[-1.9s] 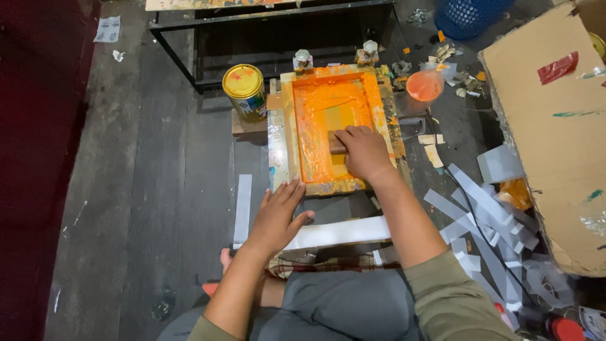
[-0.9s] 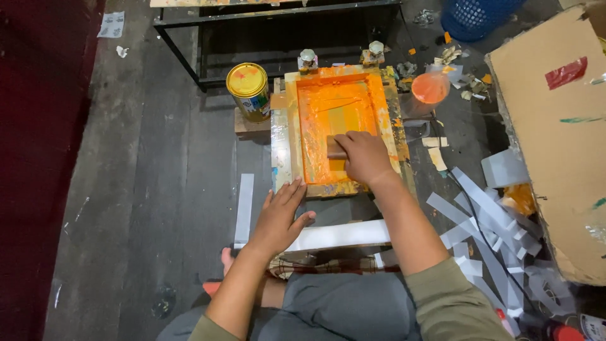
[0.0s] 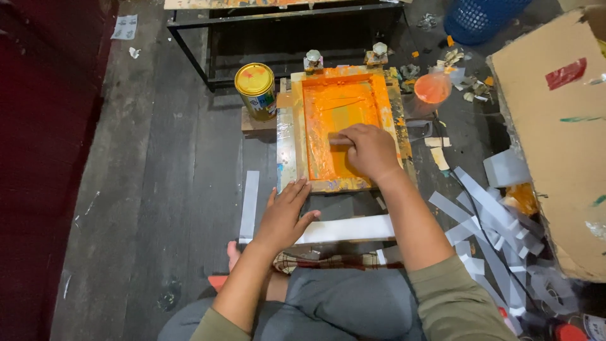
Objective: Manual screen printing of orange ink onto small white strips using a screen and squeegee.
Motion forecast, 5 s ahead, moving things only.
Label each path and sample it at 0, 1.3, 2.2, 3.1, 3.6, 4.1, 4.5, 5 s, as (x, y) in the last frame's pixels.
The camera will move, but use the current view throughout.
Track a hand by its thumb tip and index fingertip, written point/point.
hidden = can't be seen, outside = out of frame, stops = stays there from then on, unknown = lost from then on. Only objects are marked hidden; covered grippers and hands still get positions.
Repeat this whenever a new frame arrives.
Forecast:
wooden squeegee: (347, 139) (348, 147) (347, 146) (349, 162) (348, 147) (348, 167) (347, 144) (349, 171)
right hand: (355, 146)/(341, 135) (357, 157)/(344, 139) (360, 152)/(346, 142) (362, 169)/(345, 161) (356, 156)/(344, 142) (359, 171)/(348, 167) (353, 153)/(343, 139) (361, 177)/(345, 168)

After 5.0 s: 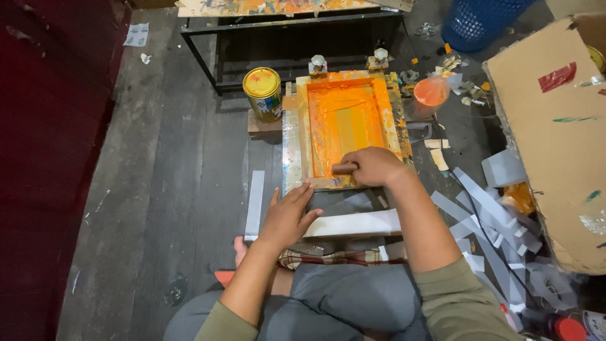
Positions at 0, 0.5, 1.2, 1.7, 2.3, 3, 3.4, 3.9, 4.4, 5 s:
wooden squeegee: (349, 168) (348, 141) (352, 167) (349, 143) (350, 167) (349, 151) (350, 164) (350, 148) (352, 168) (349, 148)
right hand: (361, 173)/(345, 165) (356, 151)/(344, 138) (361, 173)/(347, 166) (355, 152)/(343, 139) (360, 172)/(345, 163) (358, 158)/(343, 145) (362, 168)/(346, 159) (357, 157)/(343, 142) (365, 172)/(348, 170) (358, 156)/(345, 141)

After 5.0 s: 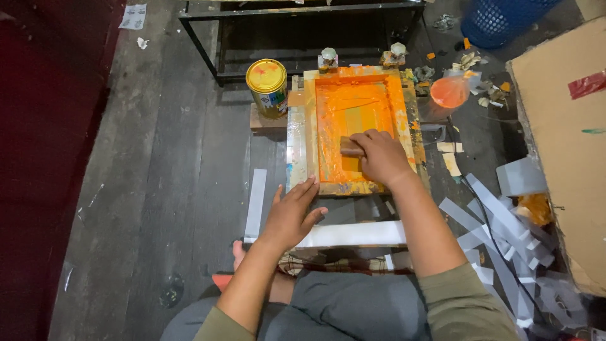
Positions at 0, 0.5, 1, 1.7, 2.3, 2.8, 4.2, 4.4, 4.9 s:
wooden squeegee: (358, 147) (358, 164) (357, 146) (356, 146) (357, 162) (356, 143) (356, 144) (356, 151) (357, 157)
right hand: (367, 156)/(353, 140) (369, 168)/(353, 161) (365, 158)/(352, 140) (368, 153)/(353, 141) (367, 171)/(350, 156) (367, 154)/(352, 138) (364, 155)/(350, 139) (367, 162)/(351, 146) (369, 164)/(353, 153)

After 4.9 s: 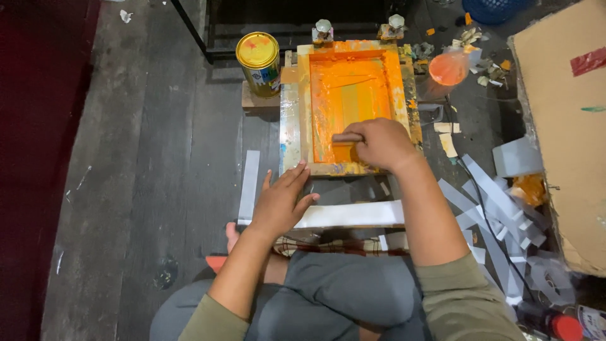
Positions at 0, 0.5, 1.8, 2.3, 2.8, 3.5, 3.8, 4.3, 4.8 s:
wooden squeegee: (352, 138) (353, 131) (352, 152) (351, 120) (353, 139) (352, 120) (353, 135) (357, 121) (354, 129)
right hand: (365, 145)/(348, 135) (364, 140)/(347, 124) (365, 158)/(345, 151) (363, 130)/(348, 115) (363, 146)/(347, 133) (363, 130)/(349, 114) (365, 142)/(349, 130) (370, 130)/(354, 117) (363, 137)/(346, 122)

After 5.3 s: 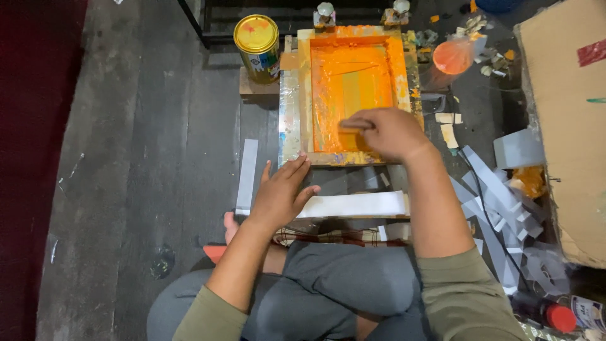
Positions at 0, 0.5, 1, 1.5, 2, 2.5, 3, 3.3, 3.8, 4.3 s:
wooden squeegee: (359, 126) (361, 119) (407, 153) (400, 148) (402, 145) (419, 106) stops
orange-inked wooden printing screen: (354, 95) (354, 95) (354, 95) (354, 95) (356, 97) (361, 79) stops
left hand: (319, 188)/(309, 162) (322, 183)/(311, 157) (320, 191)/(308, 166) (321, 187)/(310, 161) (294, 182)/(291, 169) (334, 179)/(332, 167) (346, 151)/(326, 141) (347, 154)/(328, 145) (345, 158)/(329, 144) (343, 160)/(330, 147)
right hand: (369, 134)/(351, 124) (370, 125)/(352, 114) (417, 165)/(401, 145) (382, 172)/(386, 137) (377, 167)/(383, 138) (381, 132)/(412, 104) (377, 135)/(413, 105) stops

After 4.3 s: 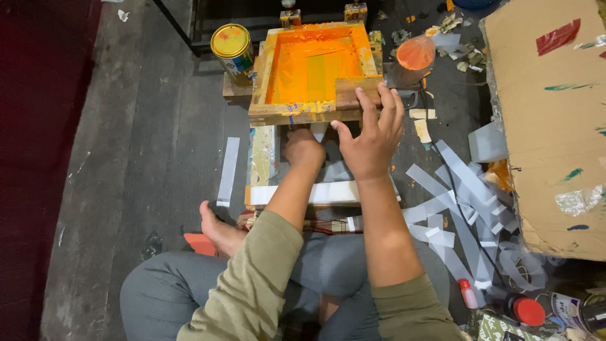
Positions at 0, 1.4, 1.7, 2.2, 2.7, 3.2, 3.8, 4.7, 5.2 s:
wooden squeegee: (359, 92) (355, 133) stops
orange-inked wooden printing screen: (316, 72) (318, 89) stops
small white strip: (319, 132) (250, 147) (255, 144) (278, 147) (286, 151) (286, 159) (278, 161) (275, 162) (280, 163)
left hand: (312, 152)/(302, 140) (237, 168)/(257, 161) (239, 168)/(258, 164) (261, 172)/(277, 169) (274, 180)/(287, 179) (259, 186)/(273, 190) (256, 185)/(270, 187) (251, 167)/(271, 177) (267, 192)/(268, 186)
right hand: (331, 123)/(356, 92) (338, 157)/(336, 122) (310, 139)/(302, 118) (309, 137)/(307, 136) (264, 164)/(261, 158) (306, 136)/(304, 136) (306, 144)/(306, 141) (315, 139)/(312, 134) (309, 145)/(310, 137)

